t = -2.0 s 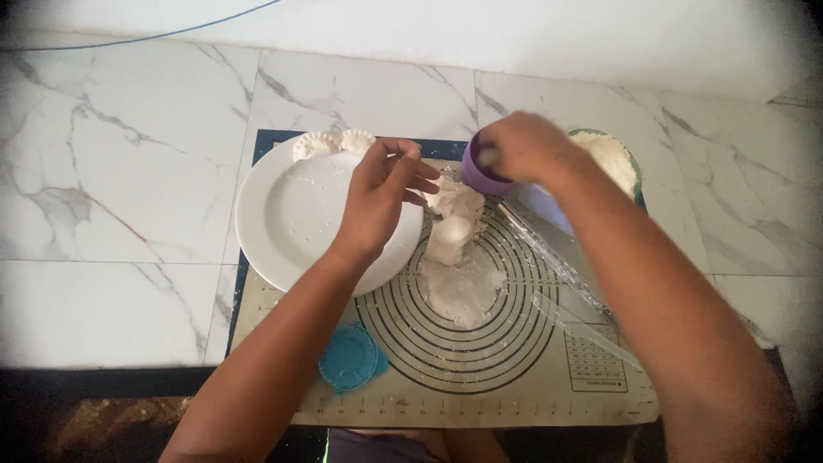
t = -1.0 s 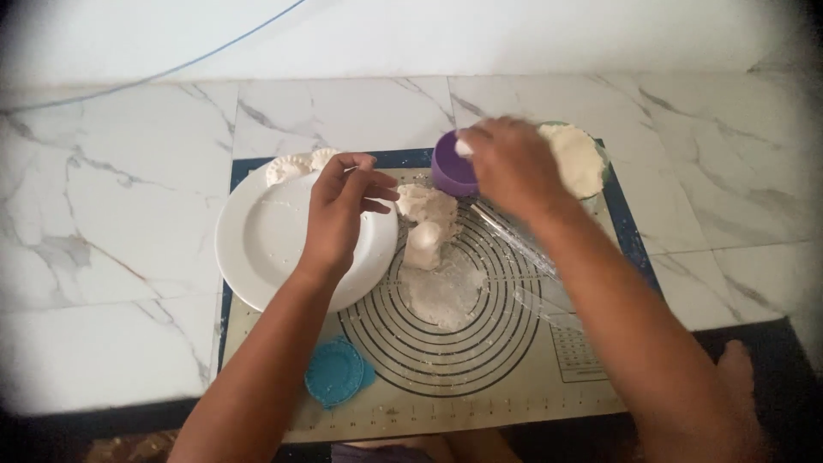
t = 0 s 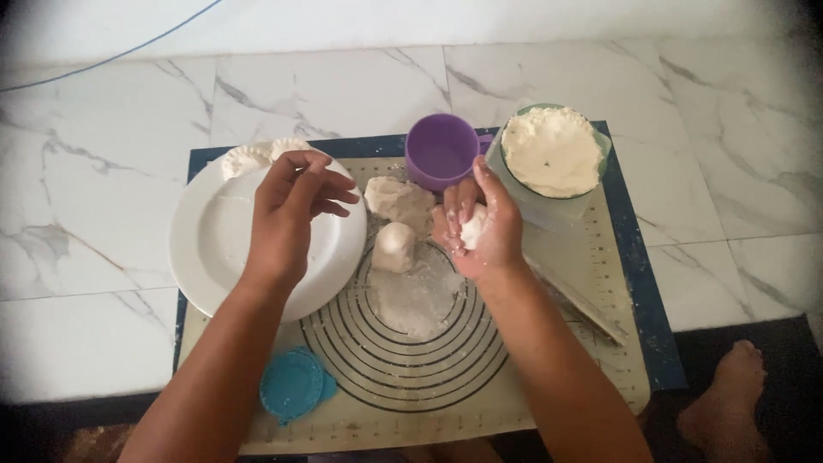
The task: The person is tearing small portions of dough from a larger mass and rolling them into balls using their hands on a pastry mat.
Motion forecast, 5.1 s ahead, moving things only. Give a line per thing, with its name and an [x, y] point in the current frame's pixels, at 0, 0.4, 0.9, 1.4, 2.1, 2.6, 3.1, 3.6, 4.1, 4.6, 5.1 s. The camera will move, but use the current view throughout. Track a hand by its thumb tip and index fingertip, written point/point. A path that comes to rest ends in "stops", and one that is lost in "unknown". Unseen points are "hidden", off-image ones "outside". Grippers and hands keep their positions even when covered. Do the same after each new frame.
small white dough ball: [473, 226] [449, 188] [477, 210] [450, 186] [482, 217] [468, 195] [469, 207] [465, 208] [455, 185] [483, 215] [468, 192]
right hand: [492, 153]/[472, 220] [466, 160]/[445, 151] [510, 152]/[473, 189] [486, 151]/[451, 152] [512, 144]/[490, 203] [477, 150]/[463, 155] [505, 146]/[473, 175] [462, 163]/[457, 167] [478, 152]/[463, 149] [502, 153]/[490, 203] [472, 156]/[459, 162]

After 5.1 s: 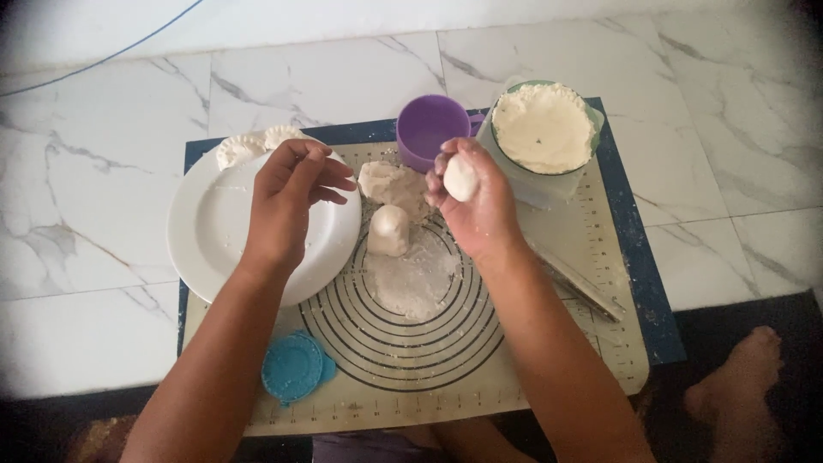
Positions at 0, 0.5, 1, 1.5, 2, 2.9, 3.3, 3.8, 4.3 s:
small white dough ball: [460, 177] [459, 176] [477, 188] [464, 181] [458, 179] [484, 180] [495, 200] [453, 185] [465, 177]
left hand: [311, 151]/[331, 152] [312, 153]/[332, 153] [315, 154]/[333, 154] [315, 153]/[334, 154] [312, 155]/[329, 158] [291, 160]/[312, 160] [295, 161]/[315, 151] [307, 153]/[327, 154] [315, 162]/[335, 163]
right hand: [464, 141]/[451, 147] [485, 133]/[462, 150] [496, 132]/[482, 165] [479, 133]/[459, 152] [462, 141]/[450, 142] [486, 141]/[478, 149] [489, 153]/[486, 152] [450, 125]/[442, 160] [489, 131]/[459, 150]

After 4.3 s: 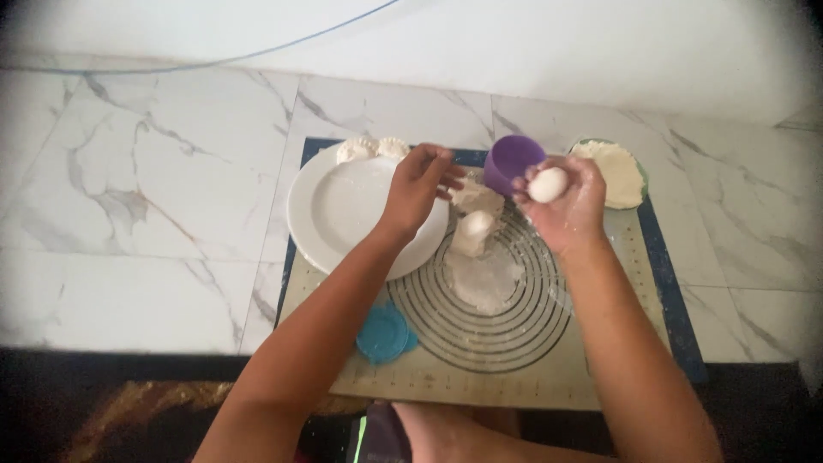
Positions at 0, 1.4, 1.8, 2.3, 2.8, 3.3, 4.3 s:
small white dough ball: [548, 185] [531, 190] [549, 178] [532, 199] [495, 191] [401, 150] [395, 155]
left hand: [447, 152]/[452, 158] [496, 179]/[488, 175] [480, 183]/[480, 181] [449, 155]/[454, 159] [490, 234]/[513, 168] [424, 149]/[417, 131] [388, 122]/[404, 132]
right hand: [574, 153]/[548, 164] [549, 160]/[533, 166] [568, 134]/[547, 157] [548, 161]/[528, 178] [560, 156]/[500, 159] [577, 149]/[529, 148] [538, 158]/[514, 166]

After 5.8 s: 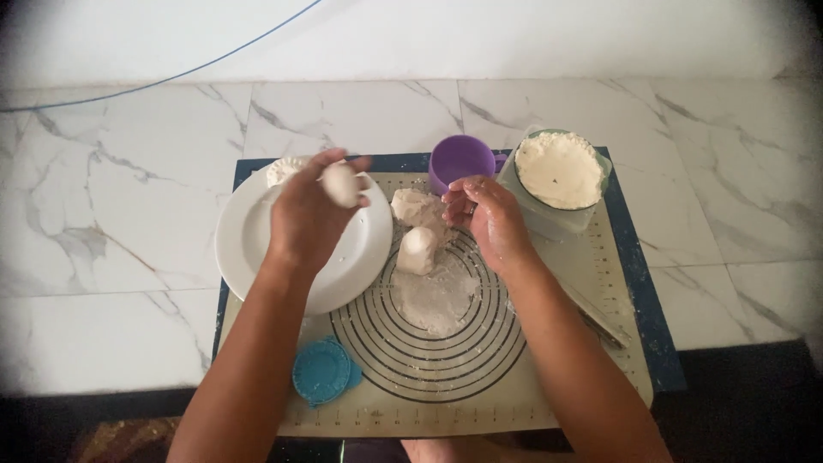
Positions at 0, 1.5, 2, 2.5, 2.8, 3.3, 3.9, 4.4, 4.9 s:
small white dough ball: [341, 184] [313, 212] [334, 200] [327, 212] [331, 196] [323, 205] [329, 200] [364, 191] [410, 228]
left hand: [315, 160]/[340, 150] [307, 162]/[313, 198] [330, 166]/[346, 178] [309, 157]/[323, 197] [331, 168]/[339, 166] [290, 157]/[314, 187] [324, 165]/[332, 175] [367, 191]/[364, 163] [420, 250]/[407, 184]
right hand: [469, 182]/[455, 185] [463, 183]/[451, 186] [463, 183]/[453, 185] [458, 183]/[449, 187] [460, 180]/[451, 184] [458, 183]/[448, 186] [459, 182]/[449, 188] [452, 187]/[444, 189] [401, 250]/[406, 204]

